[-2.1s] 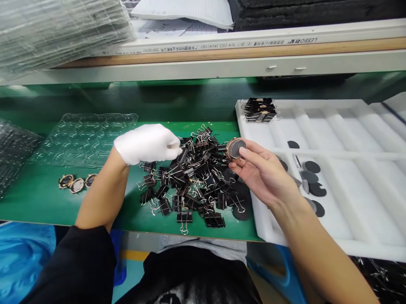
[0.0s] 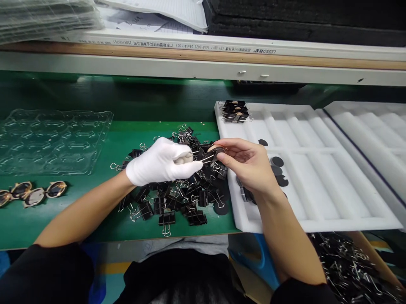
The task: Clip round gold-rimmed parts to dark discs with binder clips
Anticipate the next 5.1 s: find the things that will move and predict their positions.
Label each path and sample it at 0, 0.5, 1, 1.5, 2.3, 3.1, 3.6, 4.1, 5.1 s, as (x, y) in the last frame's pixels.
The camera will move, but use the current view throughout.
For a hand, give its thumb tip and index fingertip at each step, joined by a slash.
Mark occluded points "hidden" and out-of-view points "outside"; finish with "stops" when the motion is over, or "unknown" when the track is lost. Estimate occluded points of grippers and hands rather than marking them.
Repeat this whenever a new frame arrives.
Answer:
gold-rimmed round part with dark disc: (218, 153) (213, 154) (214, 153) (203, 146) (194, 170) (205, 165) (204, 147) (206, 148) (242, 118)
black binder clip: (208, 154) (206, 154) (206, 153) (196, 147) (171, 167) (184, 167) (192, 151) (200, 152) (246, 117)
black binder clip: hidden hidden hidden hidden (199, 142) (214, 148) (216, 149) (215, 150) (258, 121)
left hand: (198, 163)/(178, 168) (202, 156)/(189, 159) (201, 146)/(189, 166) (194, 139)/(182, 153) (190, 140)/(185, 152) (200, 149)/(182, 165) (196, 140)/(187, 153) (200, 143)/(191, 151) (245, 120)/(240, 118)
right hand: (214, 155)/(213, 146) (211, 154)/(212, 145) (210, 153)/(210, 144) (268, 156)/(260, 152) (212, 137)/(213, 137) (234, 114)/(219, 145) (240, 117)/(223, 145) (239, 116)/(220, 145) (292, 135)/(283, 124)

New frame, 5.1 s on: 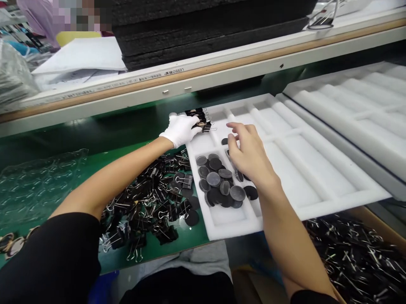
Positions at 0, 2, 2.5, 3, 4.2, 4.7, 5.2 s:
gold-rimmed round part with dark disc: (200, 126) hidden (189, 133) stops
black binder clip: (195, 127) hidden hidden (181, 137) stops
black binder clip: (207, 127) hidden hidden (193, 132) stops
gold-rimmed round part: (17, 246) (11, 271) (43, 236) (136, 175) (138, 171) (137, 174) (143, 172)
dark round disc: hidden hidden (145, 195) (135, 172) (149, 168) (147, 169) (154, 170)
left hand: (201, 128)/(199, 126) (26, 277)/(27, 249) (72, 232)/(64, 217) (151, 179)/(148, 164) (147, 177)/(156, 154) (140, 165)/(153, 161) (148, 177)/(154, 166)

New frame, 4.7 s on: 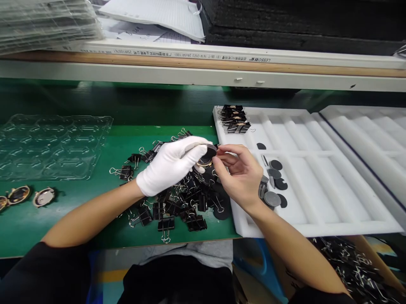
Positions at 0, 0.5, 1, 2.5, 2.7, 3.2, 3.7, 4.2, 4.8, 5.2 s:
gold-rimmed round part: (206, 156) (211, 156) (206, 157) (214, 172) (213, 171) (220, 150) (227, 152) (209, 172) (220, 167) (225, 160)
dark round disc: (207, 154) (213, 157) (206, 159) (213, 175) (213, 173) (223, 151) (228, 151) (211, 173) (220, 169) (226, 161)
black binder clip: hidden hidden hidden (199, 162) (201, 158) (212, 155) (226, 163) (211, 185) (219, 181) (226, 170)
black binder clip: hidden hidden hidden hidden hidden hidden (184, 151) (192, 153) (213, 153) (202, 148)
left hand: (208, 147)/(212, 147) (204, 162)/(210, 152) (205, 155)/(204, 137) (202, 171)/(171, 172) (200, 168)/(173, 170) (205, 166)/(181, 172) (185, 162)/(173, 158) (191, 157)/(188, 155) (208, 169)/(187, 171) (198, 159)/(179, 166)
right hand: (215, 159)/(218, 150) (215, 151)/(215, 159) (213, 158)/(214, 151) (208, 181)/(206, 171) (214, 170)/(214, 161) (218, 153)/(218, 147) (224, 147)/(223, 144) (206, 171)/(205, 165) (214, 169)/(214, 162) (218, 161)/(217, 152)

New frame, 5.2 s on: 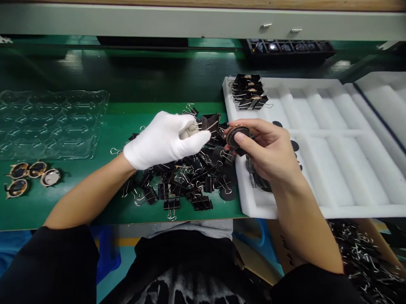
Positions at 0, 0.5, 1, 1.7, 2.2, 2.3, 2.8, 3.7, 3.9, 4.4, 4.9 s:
gold-rimmed round part: (239, 137) (245, 151) (242, 157) (230, 155) (228, 141) (229, 142) (226, 143) (227, 143) (227, 142) (275, 99) (254, 106)
dark round disc: (239, 138) (246, 154) (244, 159) (236, 151) (230, 145) (230, 146) (227, 148) (231, 144) (230, 143) (277, 101) (254, 108)
black binder clip: (239, 149) (259, 152) (256, 156) (249, 147) (243, 141) (243, 142) (240, 143) (243, 143) (243, 141) (290, 96) (262, 105)
black binder clip: (211, 123) (223, 157) (224, 162) (223, 148) (218, 137) (218, 136) (217, 141) (220, 142) (220, 139) (264, 100) (243, 108)
left hand: (206, 136)/(184, 144) (217, 169)/(193, 169) (217, 178)/(188, 171) (222, 139)/(202, 167) (219, 148)/(196, 155) (218, 148)/(191, 153) (216, 151)/(199, 160) (223, 142)/(208, 160) (223, 142)/(203, 159) (210, 140)/(209, 116) (201, 134)/(203, 113)
right hand: (230, 138)/(228, 129) (233, 163)/(236, 154) (231, 167)/(232, 156) (228, 154)/(224, 148) (223, 148)/(229, 135) (223, 149)/(229, 135) (221, 151)/(226, 138) (263, 110)/(262, 149) (254, 120)/(242, 140) (274, 105)/(274, 99) (253, 109)/(252, 104)

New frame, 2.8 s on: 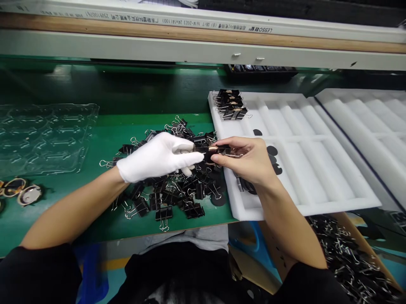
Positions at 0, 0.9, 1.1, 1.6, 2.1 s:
gold-rimmed round part: (213, 151) (214, 151) (214, 150) (253, 112) (237, 117)
dark round disc: (213, 156) (216, 152) (215, 151) (254, 114) (237, 119)
black binder clip: (224, 151) (227, 151) (227, 149) (264, 110) (243, 117)
black binder clip: (203, 150) (206, 151) (206, 148) (244, 113) (228, 119)
left hand: (203, 159)/(188, 169) (209, 151)/(197, 168) (209, 151)/(192, 167) (197, 150)/(195, 128) (187, 145)/(189, 126)
right hand: (208, 159)/(212, 147) (241, 123)/(244, 156) (234, 131)/(226, 149) (252, 117)/(252, 112) (236, 120)/(235, 115)

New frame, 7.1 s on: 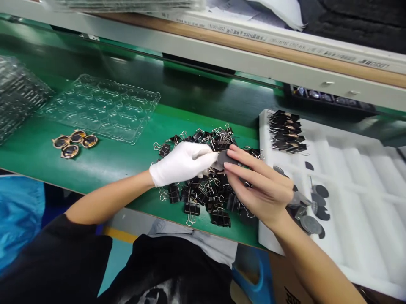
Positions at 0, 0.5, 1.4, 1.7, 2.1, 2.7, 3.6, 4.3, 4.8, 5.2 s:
gold-rimmed round part: (219, 160) (222, 159) (226, 158) (231, 160) (266, 155) (263, 165) (263, 158) (261, 159) (291, 144) (270, 152)
dark round disc: (225, 160) (226, 159) (227, 162) (232, 162) (267, 156) (263, 168) (263, 160) (261, 162) (294, 144) (270, 152)
black binder clip: hidden hidden hidden hidden (200, 162) (233, 145) (246, 155) (247, 159) (289, 159) (270, 167)
left hand: (219, 156)/(207, 170) (222, 157)/(211, 171) (216, 156)/(223, 157) (231, 162)/(222, 161) (196, 170)/(185, 161) (243, 153)/(229, 140) (238, 164)/(215, 166) (241, 163)/(225, 164) (194, 164)/(192, 151) (182, 157)/(186, 156)
right hand: (231, 174)/(225, 167) (231, 169)/(224, 166) (231, 164)/(237, 155) (230, 167)/(230, 154) (265, 160)/(262, 152) (261, 171)/(250, 163) (258, 162)/(254, 156) (258, 161)/(254, 154) (295, 135)/(274, 145) (266, 149)/(261, 150)

